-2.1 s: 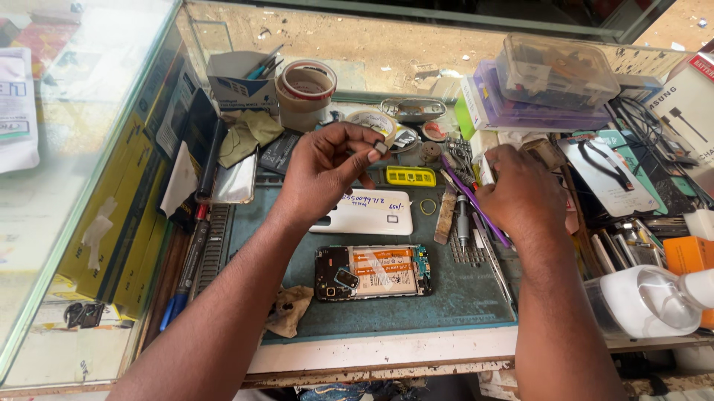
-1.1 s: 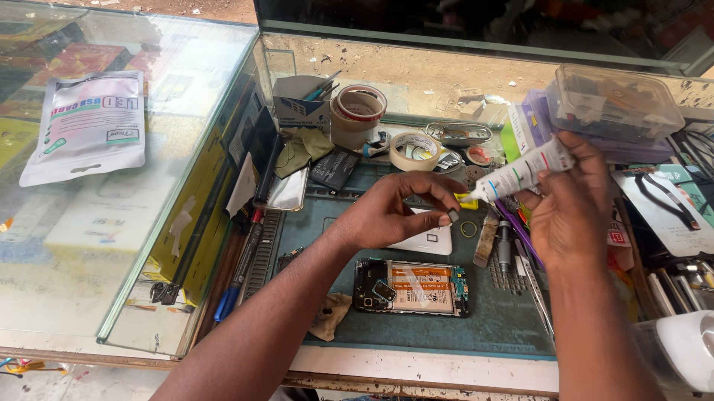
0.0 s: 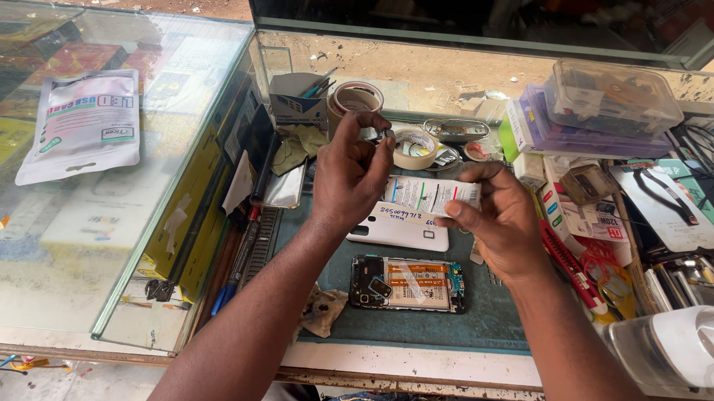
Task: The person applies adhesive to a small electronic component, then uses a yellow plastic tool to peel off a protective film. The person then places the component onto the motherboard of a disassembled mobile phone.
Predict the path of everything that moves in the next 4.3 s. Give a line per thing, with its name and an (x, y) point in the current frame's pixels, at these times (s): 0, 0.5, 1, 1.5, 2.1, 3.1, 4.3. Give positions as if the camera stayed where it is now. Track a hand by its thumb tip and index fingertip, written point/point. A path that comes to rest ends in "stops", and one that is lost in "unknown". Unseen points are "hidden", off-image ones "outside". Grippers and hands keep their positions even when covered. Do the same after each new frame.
white and red T-7000 glue tube: (431, 195) (419, 200) (413, 204) (417, 207) (417, 201) (404, 210) (420, 203)
left hand: (388, 142)/(382, 126) (376, 136)/(373, 117) (379, 138)/(375, 120) (372, 135)/(368, 116) (375, 136)/(371, 116) (380, 141)/(376, 122) (377, 138)/(371, 118)
right hand: (453, 204)/(462, 177) (432, 219)/(437, 196) (429, 225)/(437, 208) (426, 229)/(423, 201) (428, 219)/(430, 192) (418, 235)/(432, 227) (453, 201)/(441, 204)

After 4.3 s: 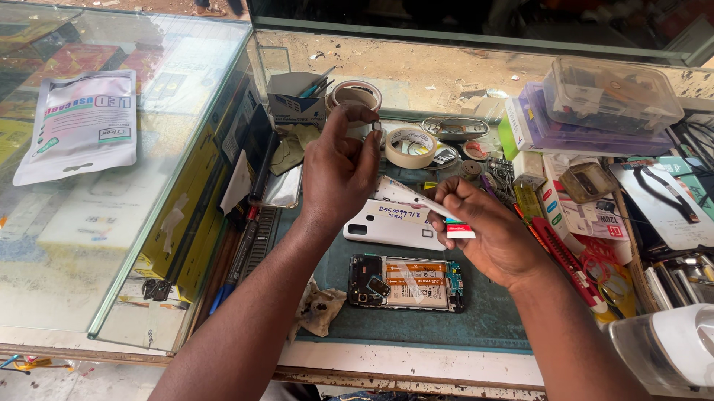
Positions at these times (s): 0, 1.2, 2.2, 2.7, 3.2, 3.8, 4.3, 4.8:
small dark electronic component: (376, 126) (371, 122) (387, 128) (416, 161) (420, 169) stops
white and red T-7000 glue tube: (419, 202) (430, 181) (516, 157) (522, 169) (508, 178) (503, 180) stops
left hand: (375, 136)/(369, 116) (372, 131)/(366, 115) (385, 136)/(385, 125) (414, 168)/(419, 151) (417, 175)/(422, 162) stops
right hand: (452, 200)/(441, 202) (461, 188)/(468, 162) (525, 160)/(528, 144) (526, 168)/(531, 150) (508, 175)/(510, 162) (497, 178)/(502, 164) (494, 179)/(500, 167) (492, 181)/(501, 168)

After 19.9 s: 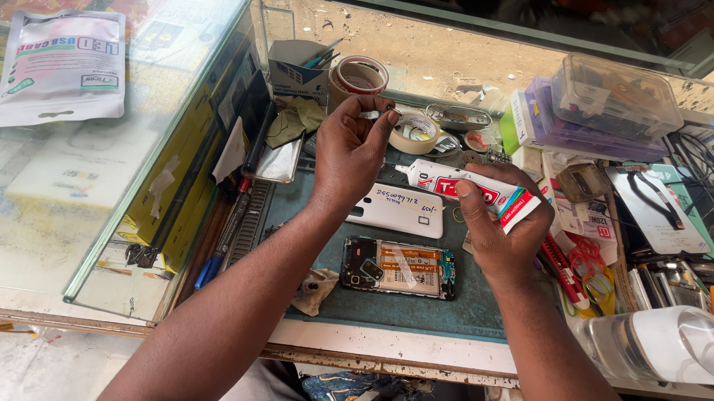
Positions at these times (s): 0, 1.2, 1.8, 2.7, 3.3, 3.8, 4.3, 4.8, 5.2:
white and red T-7000 glue tube: (469, 186) (466, 187) (449, 193) (422, 190) (412, 204) (422, 197) (409, 202) (414, 205) (420, 194)
right hand: (464, 187)/(473, 174) (462, 186)/(473, 171) (441, 196)/(464, 160) (435, 204)/(447, 194) (400, 232)/(423, 188) (412, 214)/(423, 168) (415, 208)/(405, 208) (412, 224)/(414, 182) (432, 205)/(426, 175)

